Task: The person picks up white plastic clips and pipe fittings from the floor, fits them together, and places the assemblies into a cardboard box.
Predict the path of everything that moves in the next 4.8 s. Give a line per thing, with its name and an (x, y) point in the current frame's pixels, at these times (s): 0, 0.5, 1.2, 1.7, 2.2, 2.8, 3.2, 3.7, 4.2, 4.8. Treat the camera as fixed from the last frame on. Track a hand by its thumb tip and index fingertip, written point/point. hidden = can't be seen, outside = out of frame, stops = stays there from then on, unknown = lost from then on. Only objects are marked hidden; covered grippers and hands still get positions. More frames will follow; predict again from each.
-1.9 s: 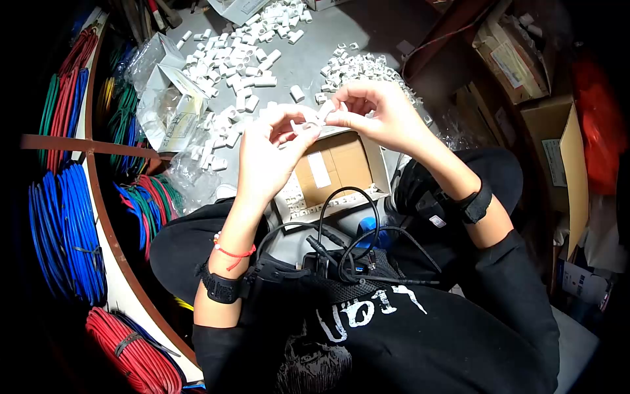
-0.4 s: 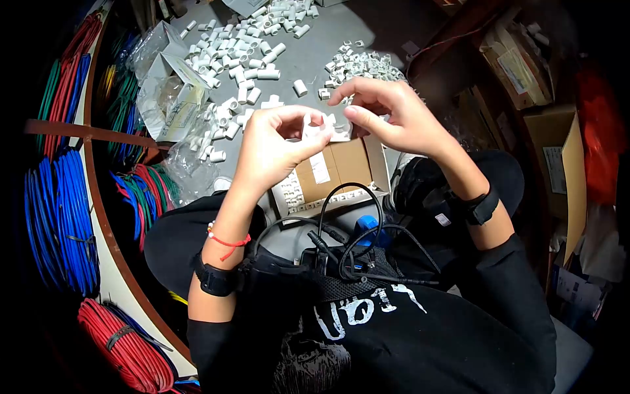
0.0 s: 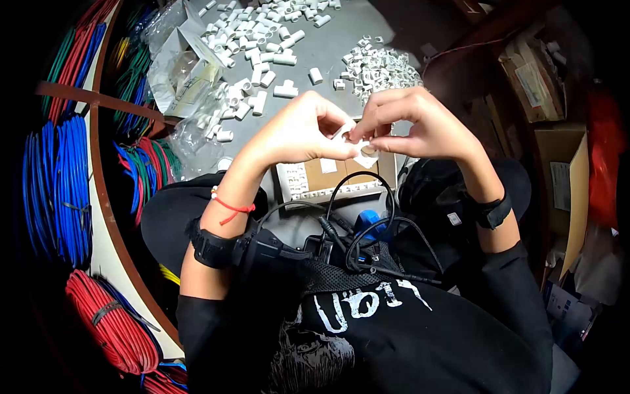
joined white plastic clips: (358, 148) (354, 163) (311, 147) hidden hidden hidden hidden hidden hidden hidden
left hand: (353, 153)/(349, 144) (355, 156)/(350, 145) (205, 76)/(220, 71) (216, 81)/(222, 79) (221, 84)/(226, 77) (220, 88)/(221, 82) (222, 88)/(224, 83) (221, 91)/(225, 83) (219, 97)/(222, 87) (223, 91)/(228, 86)
right hand: (373, 146)/(358, 136) (362, 164)/(353, 150) (315, 148)/(316, 145) (303, 141)/(308, 141) (304, 142)/(307, 137) (308, 144)/(307, 141) (303, 139)/(303, 136) (307, 140)/(308, 137) (306, 148)/(310, 150) (305, 142)/(308, 143)

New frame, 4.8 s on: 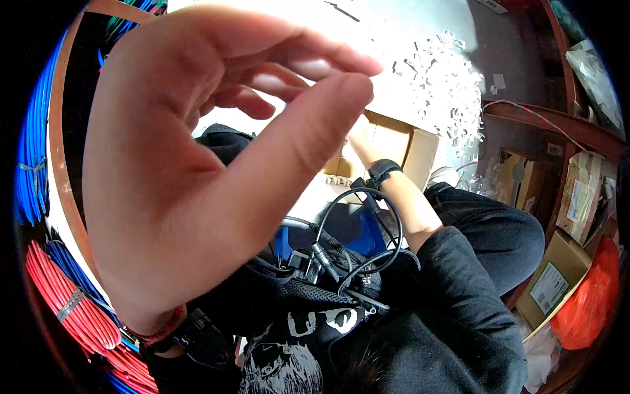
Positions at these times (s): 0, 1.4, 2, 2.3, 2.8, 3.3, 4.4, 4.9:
joined white plastic clips: hidden hidden hidden (432, 105) (443, 92) (488, 101) (505, 168) (493, 171)
left hand: (346, 82)/(343, 57) (403, 81)/(395, 85) (421, 104)/(427, 94) (423, 99)/(424, 98) (434, 96)/(437, 90) (481, 103)/(472, 95) (498, 169)/(483, 141) (493, 182)/(475, 154)
right hand: (336, 116)/(339, 119) (380, 113)/(374, 120) (434, 116)/(441, 113) (438, 113)/(442, 108) (449, 97)/(446, 90) (506, 108)/(497, 94) (526, 190)/(514, 167) (509, 184)/(494, 173)

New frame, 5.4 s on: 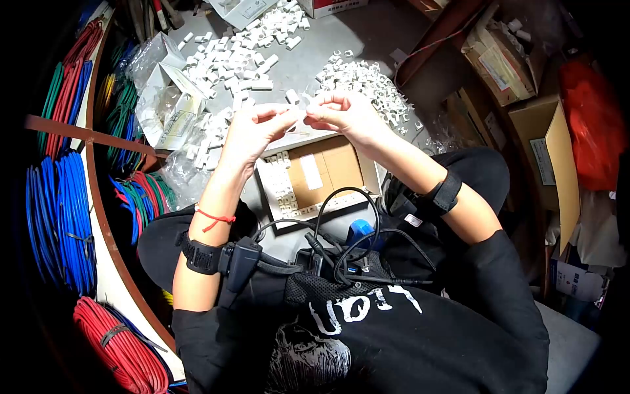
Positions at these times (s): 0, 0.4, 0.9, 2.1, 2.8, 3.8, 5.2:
joined white plastic clips: (300, 110) (301, 111) (296, 113) (295, 112) (284, 136) (291, 176) (294, 183)
left hand: (296, 115)/(296, 114) (296, 116)/(294, 113) (288, 121)/(287, 112) (288, 111)/(293, 120) (255, 102)/(259, 102) (188, 123)/(197, 120) (198, 120)/(207, 116)
right hand: (311, 110)/(309, 111) (309, 114)/(308, 115) (300, 118)/(308, 114) (305, 116)/(305, 104) (293, 137)/(291, 130) (292, 177)/(293, 174) (292, 179)/(296, 180)

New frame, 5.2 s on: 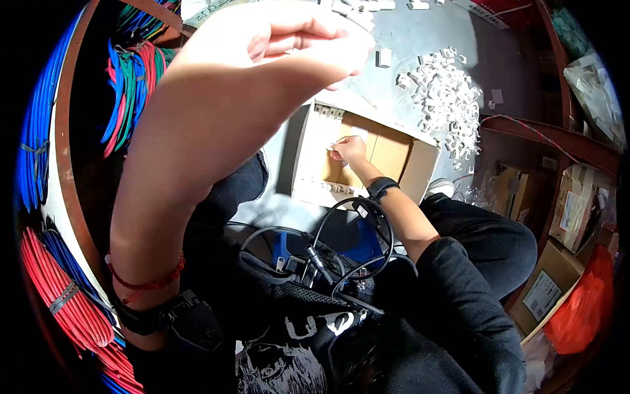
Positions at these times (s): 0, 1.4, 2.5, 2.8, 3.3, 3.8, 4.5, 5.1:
white plastic pipe clip: hidden (444, 147) (437, 136) (451, 120) (380, 129) (335, 164) (327, 161) (326, 158)
left hand: (361, 58)/(356, 50) (436, 106)/(431, 116) (439, 125)/(438, 131) (451, 117)/(451, 112) (377, 127)/(376, 125) (335, 174)/(336, 176) (333, 175)/(337, 176) (331, 178)/(327, 165)
right hand: (331, 144)/(334, 148) (443, 147)/(444, 148) (431, 137)/(434, 132) (453, 123)/(450, 114) (388, 126)/(382, 131) (339, 164)/(345, 168) (325, 160)/(334, 162) (325, 154)/(334, 157)

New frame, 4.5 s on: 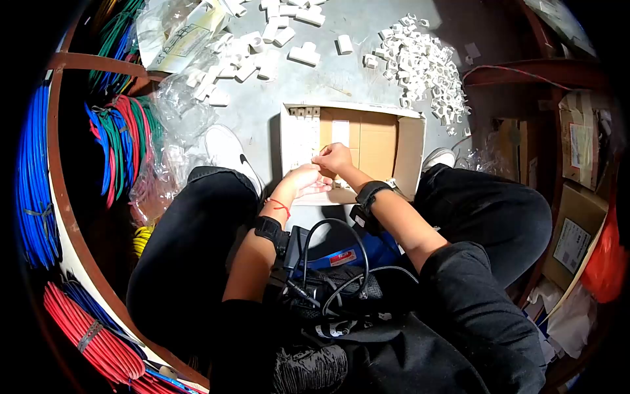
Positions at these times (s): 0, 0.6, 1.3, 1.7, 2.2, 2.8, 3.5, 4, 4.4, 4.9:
white plastic pipe clip: hidden hidden (430, 142) (421, 138) (447, 94) (322, 166) (317, 169) (315, 169) (315, 168) hidden
left hand: (321, 172)/(327, 173) (322, 176)/(317, 164) (355, 157)/(357, 161) (347, 155)/(352, 160) (322, 160)/(331, 158) (312, 173)/(320, 170) (313, 171)/(320, 173) (312, 168)/(319, 170) (312, 167)/(320, 168) (308, 166)/(317, 166)
right hand: (313, 160)/(323, 160) (312, 154)/(322, 155) (445, 93)/(442, 95) (414, 145)/(423, 137) (433, 87)/(442, 87) (323, 166)/(329, 173) (318, 163)/(320, 174) (316, 167)/(318, 177) (316, 165)/(319, 175) (318, 168)/(324, 178)

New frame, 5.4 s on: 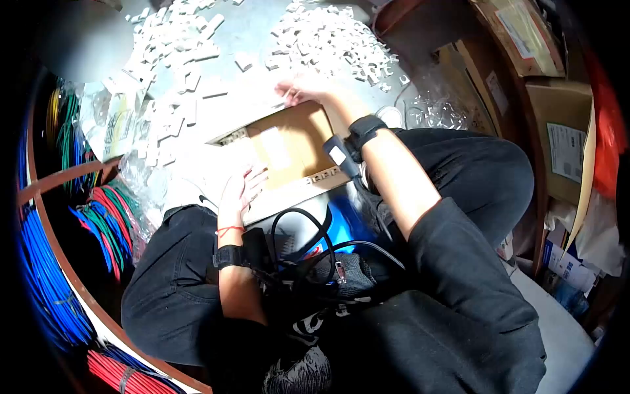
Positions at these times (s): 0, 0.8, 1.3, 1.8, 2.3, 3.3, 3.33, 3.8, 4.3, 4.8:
white plastic pipe clip: hidden hidden (330, 64) (258, 172) (272, 186) (271, 190) (271, 191) (270, 191) (269, 191) (273, 186)
left hand: (249, 164)/(258, 159) (262, 164)/(270, 161) (245, 167)/(256, 162) (222, 171)/(234, 162) (241, 189)/(239, 173) (247, 188)/(246, 168) (247, 188)/(245, 168) (247, 187)/(244, 166) (245, 193)/(243, 173) (245, 195)/(243, 178)
right hand: (279, 86)/(277, 95) (342, 99)/(342, 98) (328, 55)/(327, 53) (252, 169)/(260, 169) (272, 182)/(281, 185) (270, 191)/(275, 184) (269, 191)/(275, 184) (266, 191)/(273, 187) (266, 190)/(270, 185) (273, 188)/(271, 181)

